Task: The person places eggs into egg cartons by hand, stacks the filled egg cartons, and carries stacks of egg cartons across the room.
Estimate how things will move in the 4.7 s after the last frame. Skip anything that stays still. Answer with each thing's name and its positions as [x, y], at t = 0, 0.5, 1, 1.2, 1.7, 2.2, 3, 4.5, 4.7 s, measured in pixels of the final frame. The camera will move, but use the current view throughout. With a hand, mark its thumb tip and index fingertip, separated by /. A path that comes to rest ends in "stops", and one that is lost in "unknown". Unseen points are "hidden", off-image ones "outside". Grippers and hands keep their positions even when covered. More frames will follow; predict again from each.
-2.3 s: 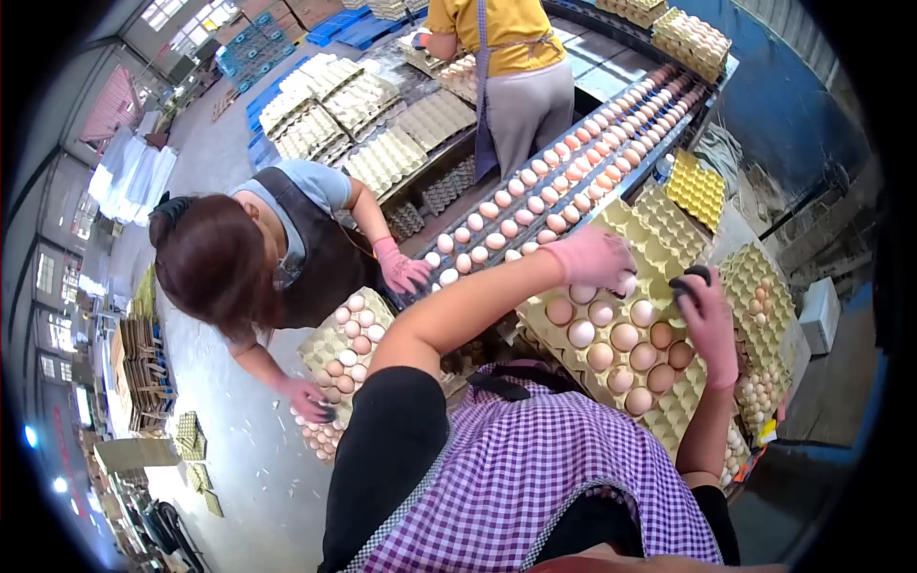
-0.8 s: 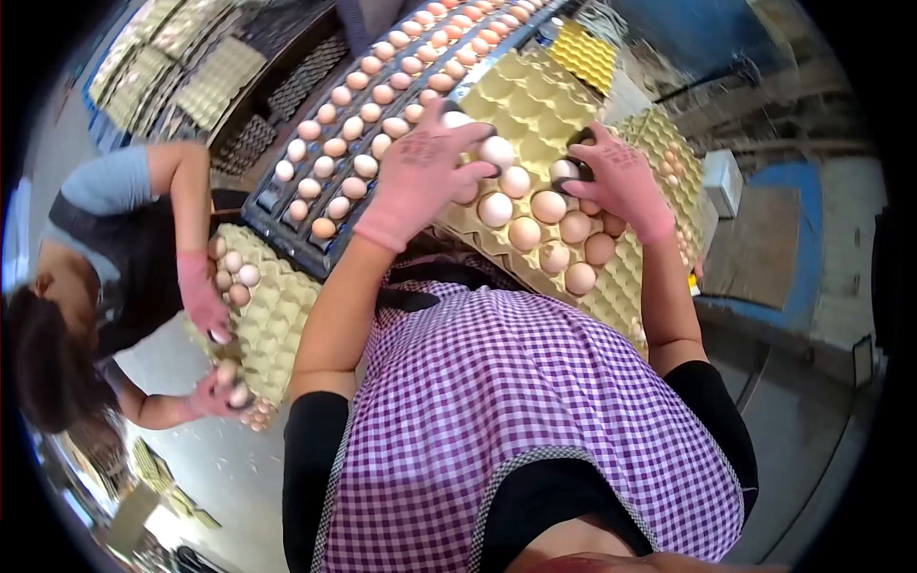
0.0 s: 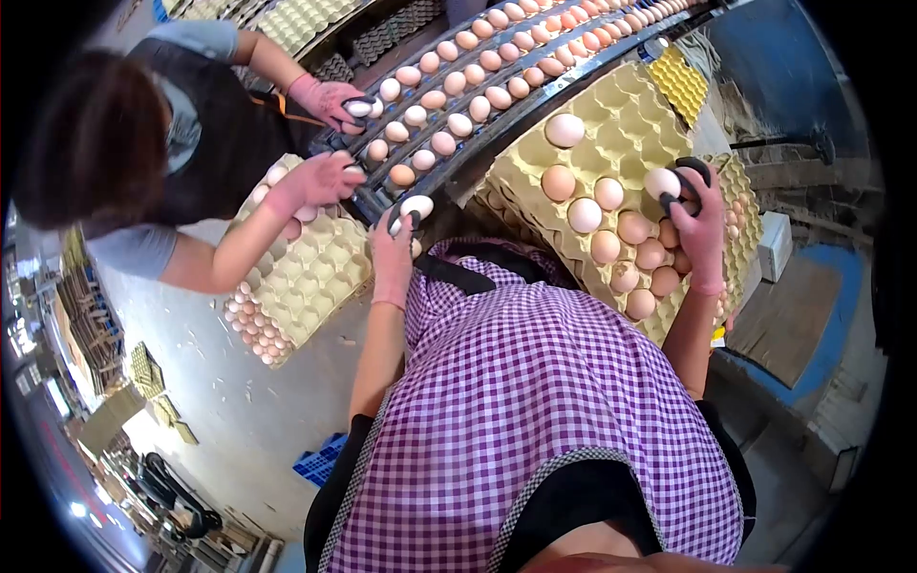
off-white egg: [662, 183] [659, 188] [657, 187] [657, 187] [658, 185] [658, 184] [640, 173] stops
orange-brown egg: hidden hidden hidden hidden [358, 219] [386, 198] [498, 198] [682, 186] [682, 186]
white egg: [417, 208] [423, 204] [400, 211] [392, 204] [342, 195] [360, 176] [491, 142] [697, 212] [697, 212]
tan egg: hidden hidden hidden hidden hidden hidden hidden [688, 250] [730, 289]
left hand: [407, 216]/[396, 206] [421, 211]/[405, 202] [406, 218]/[384, 204] [397, 213]/[378, 197] [336, 189]/[343, 182] [334, 185]/[362, 160] [498, 155]/[511, 127] [600, 186]/[573, 131] [587, 182]/[576, 133]
right hand: [674, 199]/[679, 172] [669, 204]/[672, 175] [668, 204]/[670, 176] [667, 203]/[670, 175] [669, 205]/[672, 173] [669, 204]/[672, 173] [673, 193]/[686, 168] [684, 263]/[707, 239] [731, 289]/[728, 271]

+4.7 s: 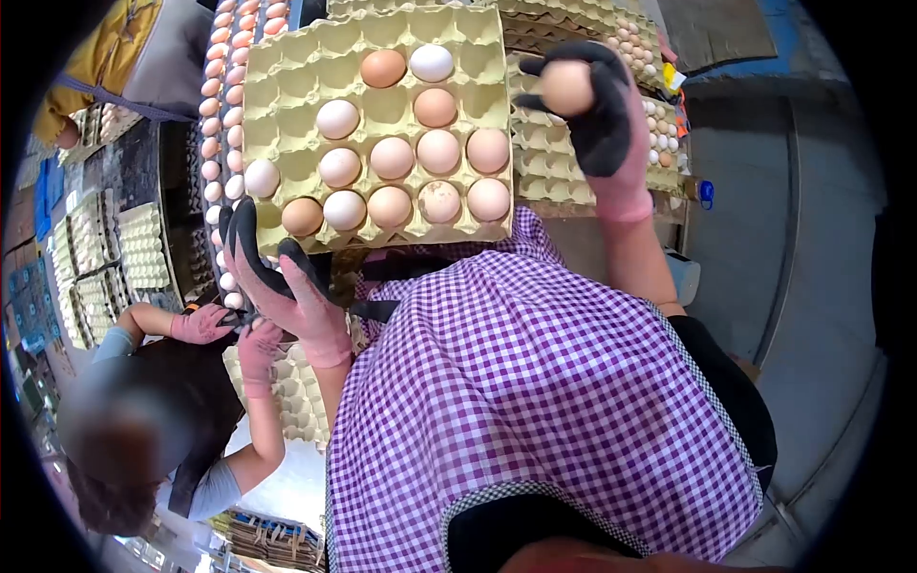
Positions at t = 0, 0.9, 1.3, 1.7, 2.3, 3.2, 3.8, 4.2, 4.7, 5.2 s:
pale pinkish-white egg: [261, 179] [261, 179] [261, 179] [261, 179] [261, 179] [301, 168] [332, 161] [317, 203] [307, 234] [301, 253]
brown egg: [301, 216] [301, 216] [301, 216] [399, 248] [491, 192] [575, 146] stops
pale pink egg: [340, 166] [340, 166] [340, 166] [340, 166] [340, 166] [340, 166] [340, 166] [386, 160] [284, 291] [304, 315]
off-white egg: [337, 119] [337, 119] [337, 119] [337, 119] [337, 119] [386, 111] hidden hidden hidden [305, 279]
peach egg: [391, 158] [391, 158] [391, 158] [391, 158] [391, 158] [391, 158] [391, 158] [391, 158] [441, 163] [442, 160]
orange-brown egg: [383, 67] [383, 67] [383, 67] [383, 67] [383, 67] [427, 64] [444, 84] hidden hidden hidden
tan egg: [566, 87] [471, 130] [422, 157] hidden hidden hidden hidden hidden hidden hidden
left hand: [276, 251]/[238, 220] [289, 190]/[272, 148] [311, 251]/[291, 210] [376, 263]/[324, 193] [316, 183]/[285, 140] [381, 129]/[369, 92] [354, 201]/[335, 152] [378, 218]/[371, 197] [282, 325]/[259, 311] [273, 298]/[255, 301]
right hand: [565, 87]/[540, 71] [372, 178]/[336, 157] [394, 182]/[346, 136] [464, 257]/[412, 164] [589, 125]/[598, 97] [438, 77]/[414, 35] [464, 91]/[429, 65] [467, 169]/[438, 142] [460, 175]/[430, 147] [476, 173]/[440, 143]

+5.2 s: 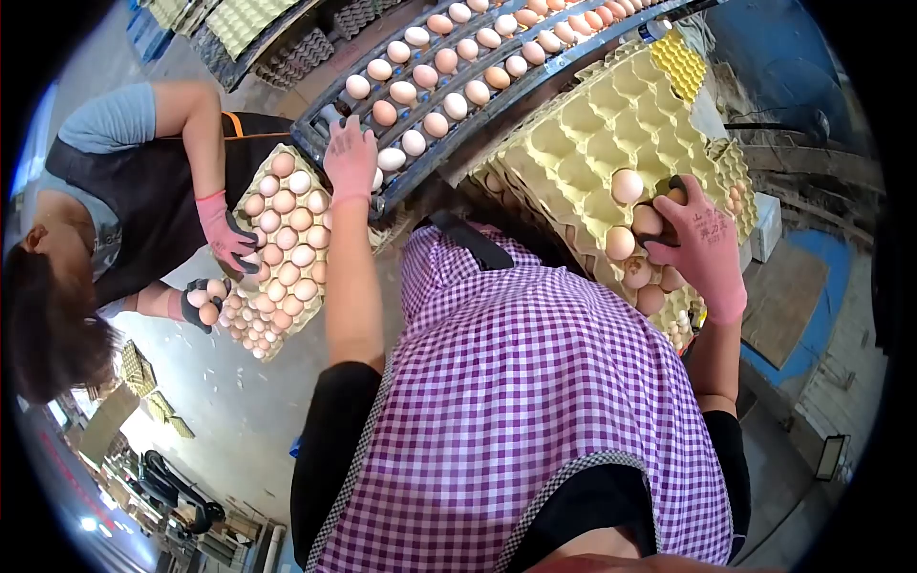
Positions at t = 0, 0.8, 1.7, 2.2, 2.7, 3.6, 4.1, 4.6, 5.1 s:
pale pink egg: [372, 178] [485, 187] hidden hidden hidden hidden hidden hidden hidden
cream egg: [619, 242] [639, 187] [671, 208] hidden hidden [647, 168] [704, 181] [645, 162] [539, 142]
peach egg: [648, 219] [747, 225] [722, 281] [656, 295] [664, 298] [747, 288] [740, 287] [777, 251] [783, 200]
brown egg: [688, 222] [688, 222] [688, 222] [688, 222] [688, 222] [688, 222] [688, 205] [688, 188] [686, 159]
orange-brown egg: hidden [721, 218] [704, 274] hidden hidden [724, 271] [716, 272] [751, 232] [746, 176]
white egg: hidden [712, 255] [689, 298] [632, 316] [641, 318] [707, 299] [699, 300] [736, 266] [735, 220]
left hand: [373, 138]/[355, 123] [615, 258]/[642, 234] [634, 295]/[657, 264] [730, 193]/[727, 176] [766, 164]/[765, 156] [604, 181]/[635, 144] [690, 225]/[693, 194] [672, 197]/[681, 183] [671, 186]/[675, 144]
right hand: [656, 246]/[662, 213] [760, 247]/[733, 207] [739, 302]/[729, 273] [677, 318]/[670, 298] [682, 313]/[674, 293] [761, 314]/[749, 267] [748, 308]/[736, 266] [750, 242]/[771, 221] [794, 221]/[764, 160]

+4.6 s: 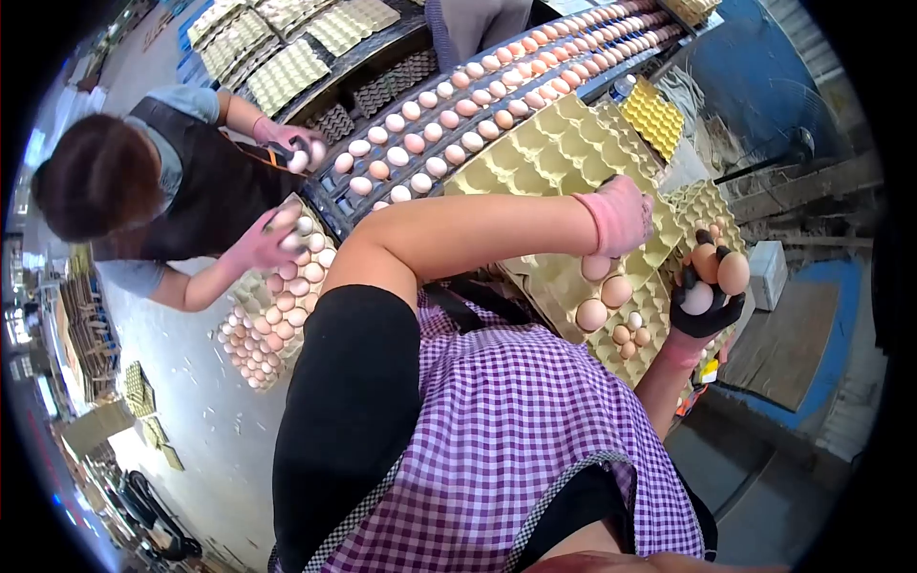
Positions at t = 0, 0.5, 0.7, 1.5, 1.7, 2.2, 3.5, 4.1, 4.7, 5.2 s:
cream egg: [572, 208] [478, 200] [438, 198] [353, 232] [345, 236] [353, 237] [353, 227] stops
peach egg: [732, 272] [718, 216] [699, 205] [651, 189] [651, 189] [649, 193] [642, 178] [543, 126] [523, 137] hidden
brown egg: [610, 222] [586, 194] [446, 187] [348, 216] stops
orange-brown egg: [706, 262] [680, 206] [661, 200] [622, 196] [622, 195] [622, 198] hidden hidden hidden hidden
white egg: [696, 298] [675, 249] [658, 241] [626, 231] [625, 229] [626, 232] [639, 224] hidden hidden [331, 172]
left hand: [616, 240]/[628, 228] [588, 222]/[592, 188] [460, 193]/[472, 186] [362, 231]/[347, 220] [355, 236]/[333, 227] [363, 236]/[345, 233] [480, 216]/[460, 151] [559, 155]/[523, 107] [538, 146]/[524, 117] [343, 169]/[317, 170]
right hand: [698, 267]/[718, 243] [728, 231]/[693, 185] [711, 218]/[672, 177] [616, 203]/[623, 178] [609, 206]/[627, 180] [612, 211]/[625, 186] [649, 196]/[638, 168] [565, 165]/[576, 111] [539, 168]/[545, 112] [584, 203]/[587, 152]

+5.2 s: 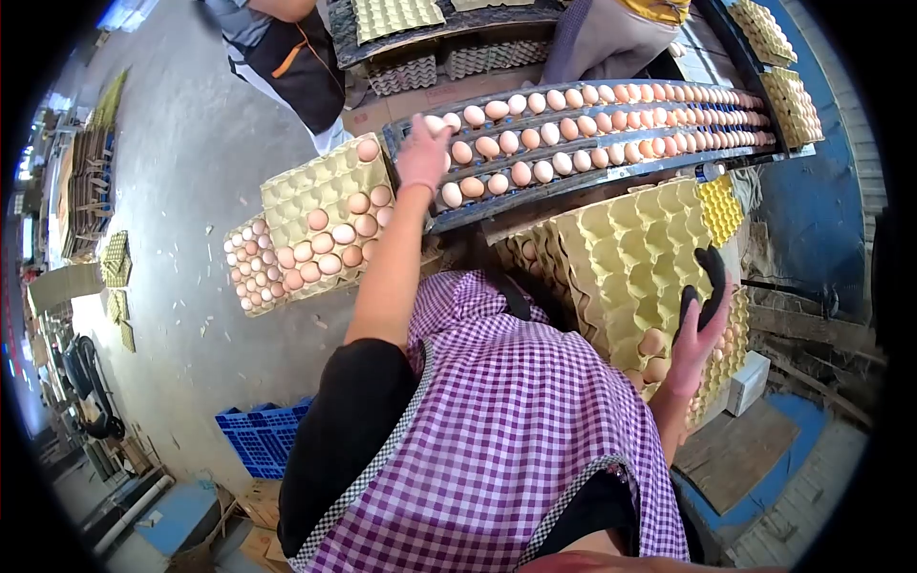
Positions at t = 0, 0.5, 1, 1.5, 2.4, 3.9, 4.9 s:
yellow-green pulp egg tray: [645, 279] [645, 279] [645, 279] [645, 279] [645, 279] [645, 279] [782, 334]
light brown egg: [656, 370] [656, 370] [656, 370] [656, 370] [640, 398] [642, 414] hidden
pinkish egg: [652, 342] [652, 342] [652, 342] [652, 342] [668, 317] hidden hidden
left hand: [451, 130]/[418, 117] [427, 150]/[398, 129] [424, 142]/[393, 141] [521, 203]/[499, 166] [673, 328]/[684, 293] [662, 314]/[679, 285] [739, 353]/[757, 333]
right hand: [693, 296]/[714, 254] [650, 300]/[668, 257] [648, 306]/[663, 261] [714, 372]/[734, 350] [630, 393]/[652, 381] [633, 418]/[646, 424] [743, 357]/[781, 342]

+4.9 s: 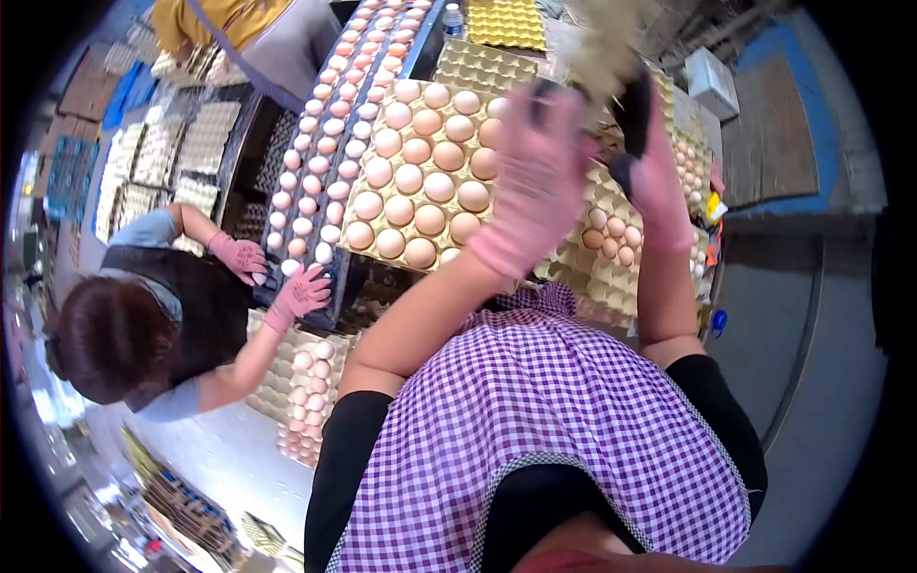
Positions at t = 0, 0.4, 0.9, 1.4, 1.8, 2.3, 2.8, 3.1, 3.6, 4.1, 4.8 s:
yellow-green pulp egg tray: [605, 57] [563, 26] [483, 83] [484, 75] [484, 75] [484, 75] [484, 75] [484, 75] [484, 75] [484, 75] hidden
pinkish-tan egg: hidden [532, 117] [532, 117] [532, 117] [532, 117] [532, 117] [586, 131] [553, 130] [497, 130] [541, 191] hidden
beige egg: hidden hidden [396, 247] [396, 247] [396, 247] [396, 247] [396, 247] [396, 247] [396, 247] [396, 247] [429, 215]
left hand: [587, 142]/[572, 103] [483, 192]/[454, 144] [439, 209]/[401, 177] [439, 208]/[405, 172] [356, 231]/[336, 193] [379, 129]/[377, 106] [406, 162]/[404, 132] [406, 160]/[403, 132] [407, 158]/[407, 132] [395, 160]/[391, 134] [445, 223]/[434, 194]
right hand: [587, 145]/[618, 64] [568, 94]/[587, 57] [479, 125]/[482, 108] [493, 59]/[485, 51] [401, 98]/[400, 74] [577, 117]/[585, 108] [610, 125]/[588, 116] [486, 136]/[513, 125] [498, 136]/[506, 104] [517, 223]/[523, 196] [516, 220]/[515, 188]

